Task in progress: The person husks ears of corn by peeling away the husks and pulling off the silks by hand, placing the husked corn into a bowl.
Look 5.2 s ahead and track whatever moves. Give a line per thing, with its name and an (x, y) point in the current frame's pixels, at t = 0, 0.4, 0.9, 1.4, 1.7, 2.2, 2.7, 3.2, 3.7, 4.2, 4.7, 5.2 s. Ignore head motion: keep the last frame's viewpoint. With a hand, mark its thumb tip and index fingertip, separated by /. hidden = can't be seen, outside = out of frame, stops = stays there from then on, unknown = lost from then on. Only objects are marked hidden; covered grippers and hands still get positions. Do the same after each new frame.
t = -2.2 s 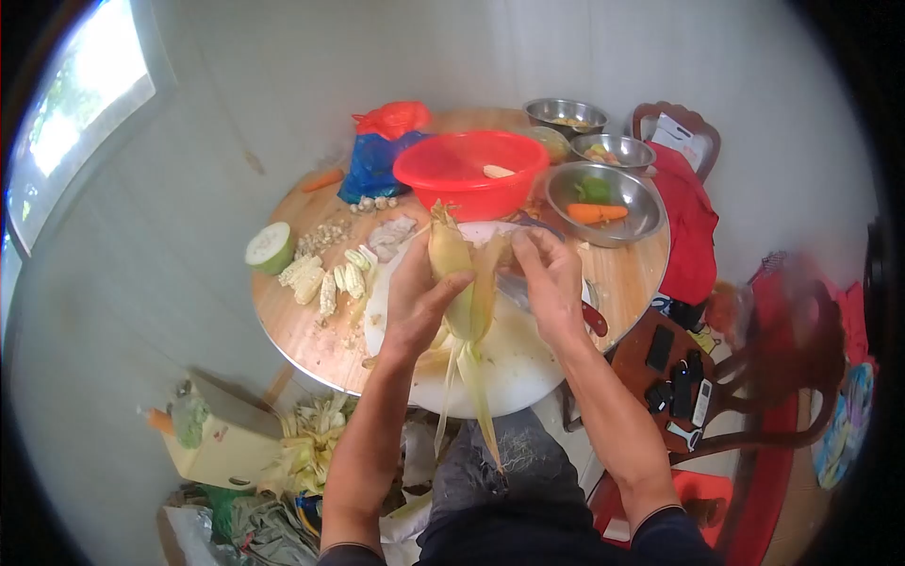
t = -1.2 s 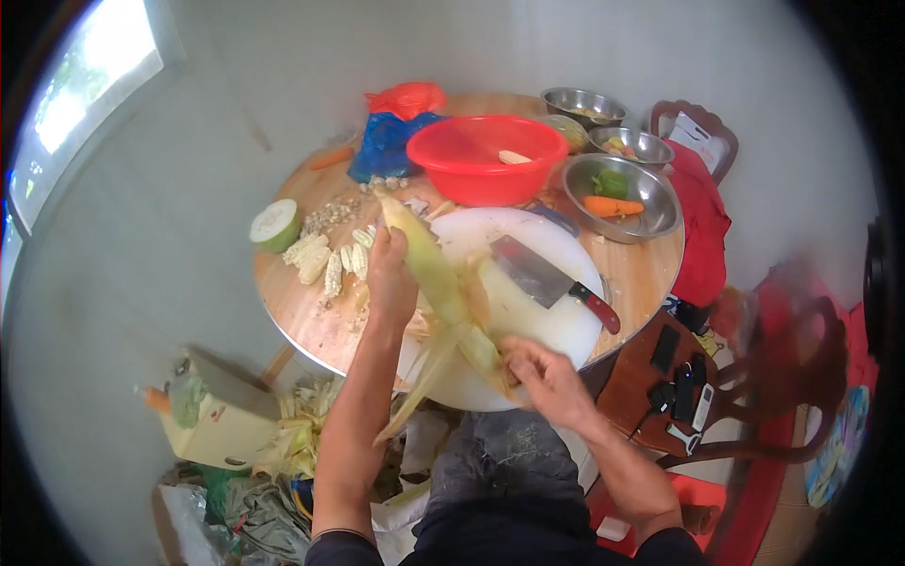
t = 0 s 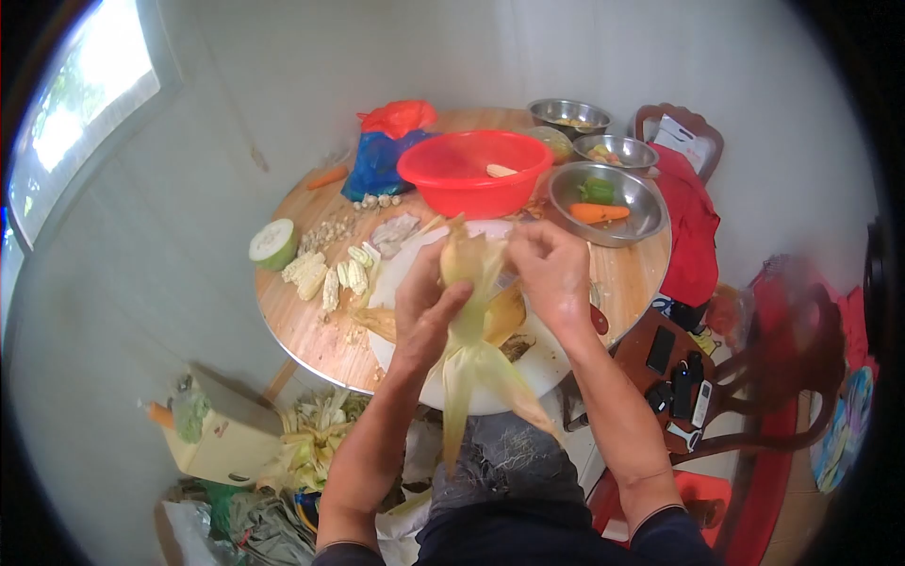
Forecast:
ear of corn: (462, 275) (448, 264) (386, 260) (455, 265) (459, 267) (465, 269) (445, 261) (439, 256) (391, 274) (410, 257) (431, 226) (435, 220)
left hand: (472, 280)/(461, 238) (456, 266)/(450, 239) (372, 243)/(383, 230) (473, 291)/(457, 250) (475, 293)/(459, 250) (479, 294)/(462, 251) (448, 274)/(442, 239) (444, 267)/(443, 243) (364, 241)/(385, 248) (427, 270)/(414, 237) (465, 253)/(433, 210) (463, 243)/(427, 199)
right hand: (514, 245)/(512, 249) (512, 258)/(497, 254) (545, 381)/(537, 387) (470, 259)/(474, 237) (479, 250)/(479, 231) (490, 242)/(493, 234) (471, 247)/(473, 237) (477, 279)/(473, 277) (486, 327)/(480, 359) (557, 218)/(538, 225) (445, 202)/(443, 193) (453, 196)/(451, 186)

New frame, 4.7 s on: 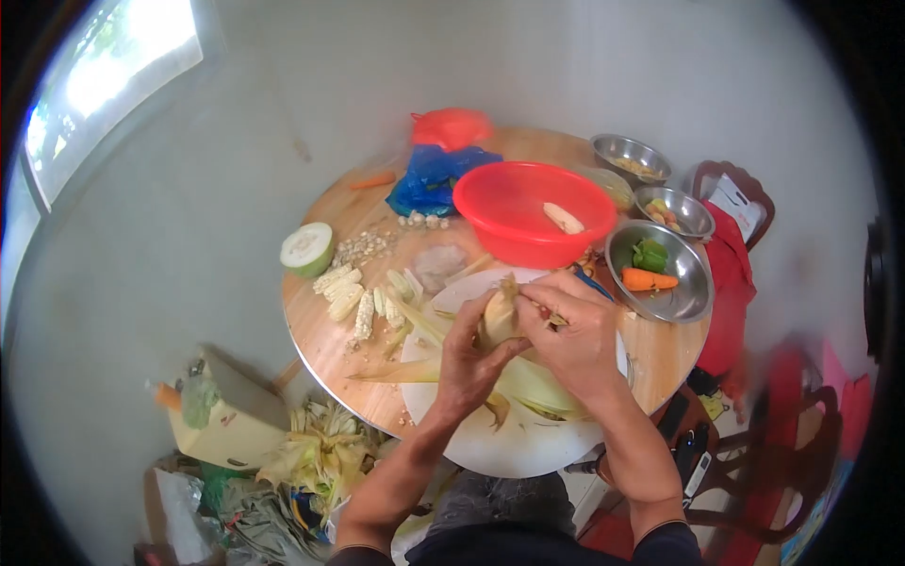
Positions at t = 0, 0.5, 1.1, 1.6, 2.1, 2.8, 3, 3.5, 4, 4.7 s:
ear of corn: (499, 317) (503, 305) (480, 303) (430, 303) (458, 309) (505, 317) (509, 317) (517, 317) (511, 316) (458, 308)
left hand: (526, 344)/(502, 290) (525, 330)/(497, 278) (506, 331)/(482, 280) (418, 279)/(432, 272) (437, 288)/(451, 279) (523, 346)/(514, 289) (529, 347)/(520, 290) (528, 335)/(522, 286) (516, 330)/(509, 280) (469, 305)/(461, 280)
right hand: (524, 304)/(523, 292) (530, 288)/(529, 277) (502, 291)/(498, 275) (534, 387)/(525, 387) (557, 392)/(552, 388) (525, 288)/(520, 281) (535, 291)/(534, 284) (545, 283)/(536, 285) (533, 282)/(523, 293) (548, 329)/(533, 332)

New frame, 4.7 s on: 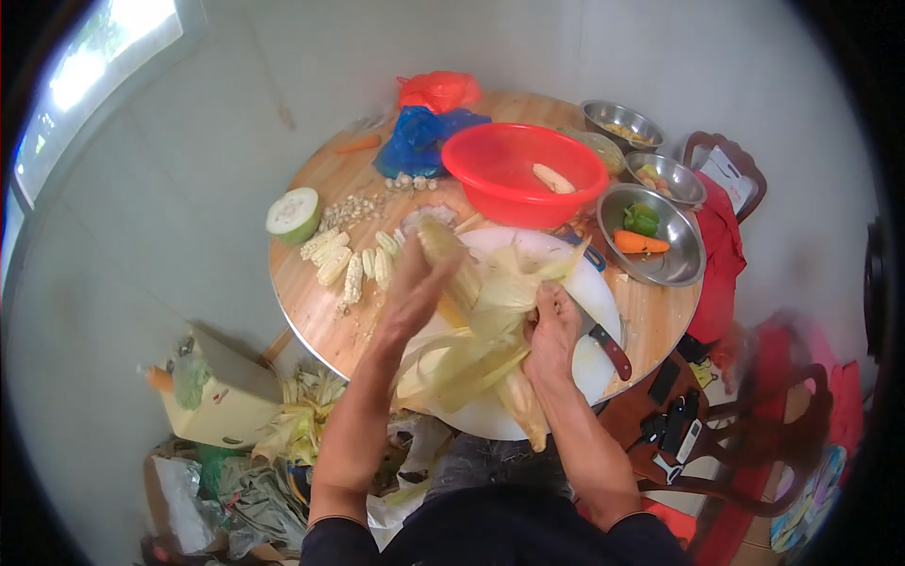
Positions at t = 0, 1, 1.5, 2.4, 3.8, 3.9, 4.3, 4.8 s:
ear of corn: (451, 265) (467, 287) (468, 258) (511, 270) (474, 259) (473, 260) (473, 259) (456, 260)
left hand: (464, 261)/(454, 235) (462, 231)/(459, 234) (503, 262)/(476, 226) (522, 291)/(509, 217) (465, 239)/(478, 222) (463, 237)/(477, 226) (462, 242)/(471, 230) (441, 233)/(456, 227)
right hand: (543, 286)/(527, 289) (565, 361)/(547, 378) (564, 292)/(541, 302) (535, 248)/(535, 245) (491, 264)/(499, 253) (500, 260)/(502, 257) (544, 266)/(536, 269) (512, 349)/(511, 350)

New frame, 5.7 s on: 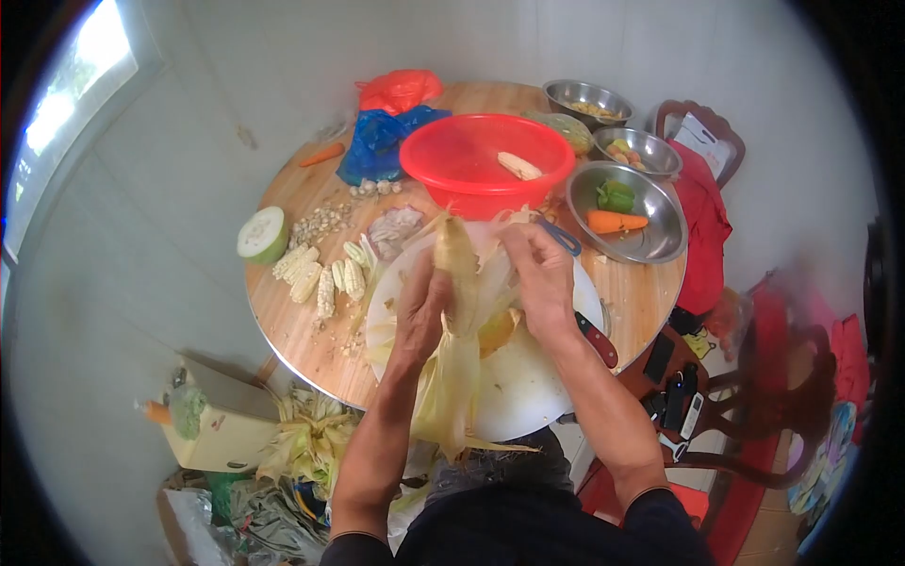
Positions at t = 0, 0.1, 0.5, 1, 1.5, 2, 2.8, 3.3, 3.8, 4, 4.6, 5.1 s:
ear of corn: (455, 266) (452, 265) (430, 266) (391, 273) (416, 277) (384, 269) (387, 270) (354, 274) (347, 271) (360, 281) (332, 309) (227, 391)
bunch of corn husks: hidden hidden hidden (460, 353) (447, 374) (452, 377) (461, 377) (440, 365) (440, 359) (456, 367) (447, 332) (308, 427)
left hand: (443, 270)/(457, 249) (438, 268)/(453, 248) (422, 263)/(430, 251) (351, 254)/(383, 238) (385, 268)/(411, 238) (339, 253)/(366, 231) (430, 271)/(422, 267) (389, 261)/(383, 259) (361, 254)/(360, 254) (365, 256)/(368, 259) (301, 280)/(322, 275) (192, 383)/(225, 362)
right hand: (506, 237)/(495, 237) (507, 239)/(495, 239) (517, 277)/(500, 283) (508, 350)/(501, 360) (438, 338)/(448, 275) (437, 334)/(443, 289) (439, 334)/(434, 312) (411, 315)/(422, 305) (408, 319)/(415, 299) (412, 337)/(414, 329) (445, 287)/(456, 282) (279, 373)/(292, 347)

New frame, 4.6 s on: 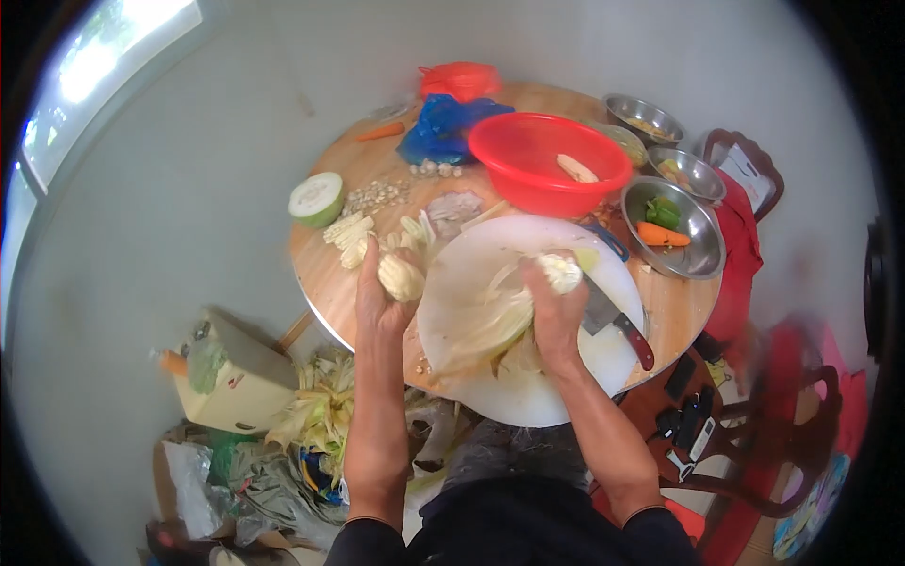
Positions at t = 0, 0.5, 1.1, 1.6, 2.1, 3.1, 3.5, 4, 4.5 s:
ear of corn: (397, 273) (280, 337) (489, 298) (542, 307) (560, 294) (561, 320) (570, 323) (586, 318) (599, 308)
bunch of corn husks: (512, 308) (345, 397) stops
left hand: (370, 239)/(392, 238) (241, 324)/(283, 307) (465, 287)/(504, 283) (517, 285)/(515, 301) (525, 305)/(522, 319) (531, 250)/(526, 271) (532, 280)/(531, 298) (545, 289)/(549, 305) (574, 334)/(571, 339)
right hand: (526, 261)/(533, 260) (330, 330)/(345, 307) (514, 352)/(528, 317) (548, 360)/(557, 329) (568, 341)/(567, 317) (584, 362)/(567, 343) (603, 351)/(565, 348) (615, 346)/(574, 342) (626, 340)/(589, 331)

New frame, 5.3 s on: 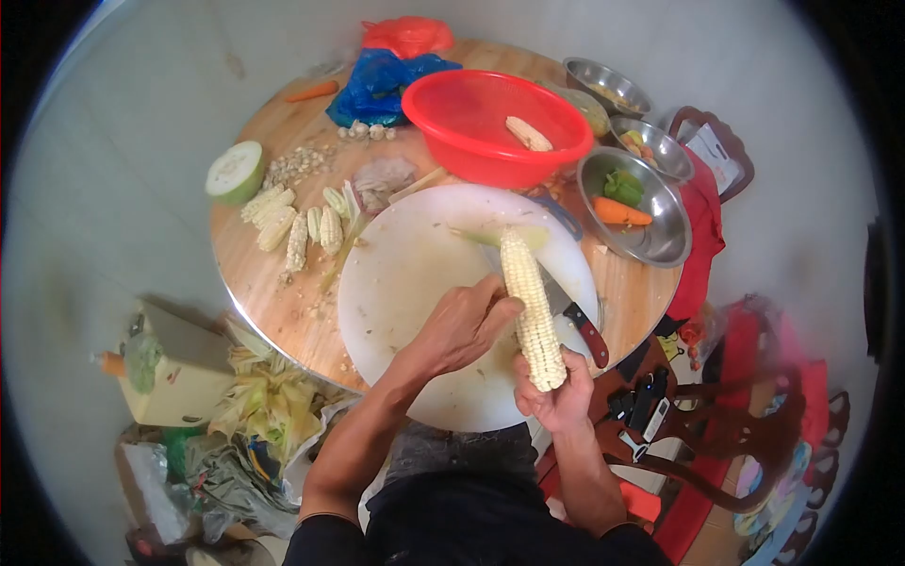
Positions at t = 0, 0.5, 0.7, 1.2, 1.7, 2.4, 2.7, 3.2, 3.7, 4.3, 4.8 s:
ear of corn: (532, 310) (543, 303) (549, 301) (490, 310) (488, 316) (471, 313) (478, 318) (480, 314) (475, 319) (455, 314) (441, 312)
left hand: (510, 299)/(506, 302) (481, 301)/(490, 276) (443, 296)/(451, 259) (497, 326)/(494, 287) (496, 330)/(486, 284) (454, 301)/(476, 291) (468, 315)/(479, 288) (470, 308)/(482, 286) (463, 310)/(478, 289) (436, 304)/(457, 288) (414, 299)/(440, 281)
right hand: (566, 345)/(525, 340) (582, 339)/(534, 327) (581, 340)/(540, 323) (507, 335)/(534, 303) (524, 294)/(534, 308) (511, 303)/(518, 312) (503, 260)/(514, 271) (502, 292)/(512, 308) (514, 277)/(517, 296) (492, 328)/(498, 335) (477, 326)/(488, 332)

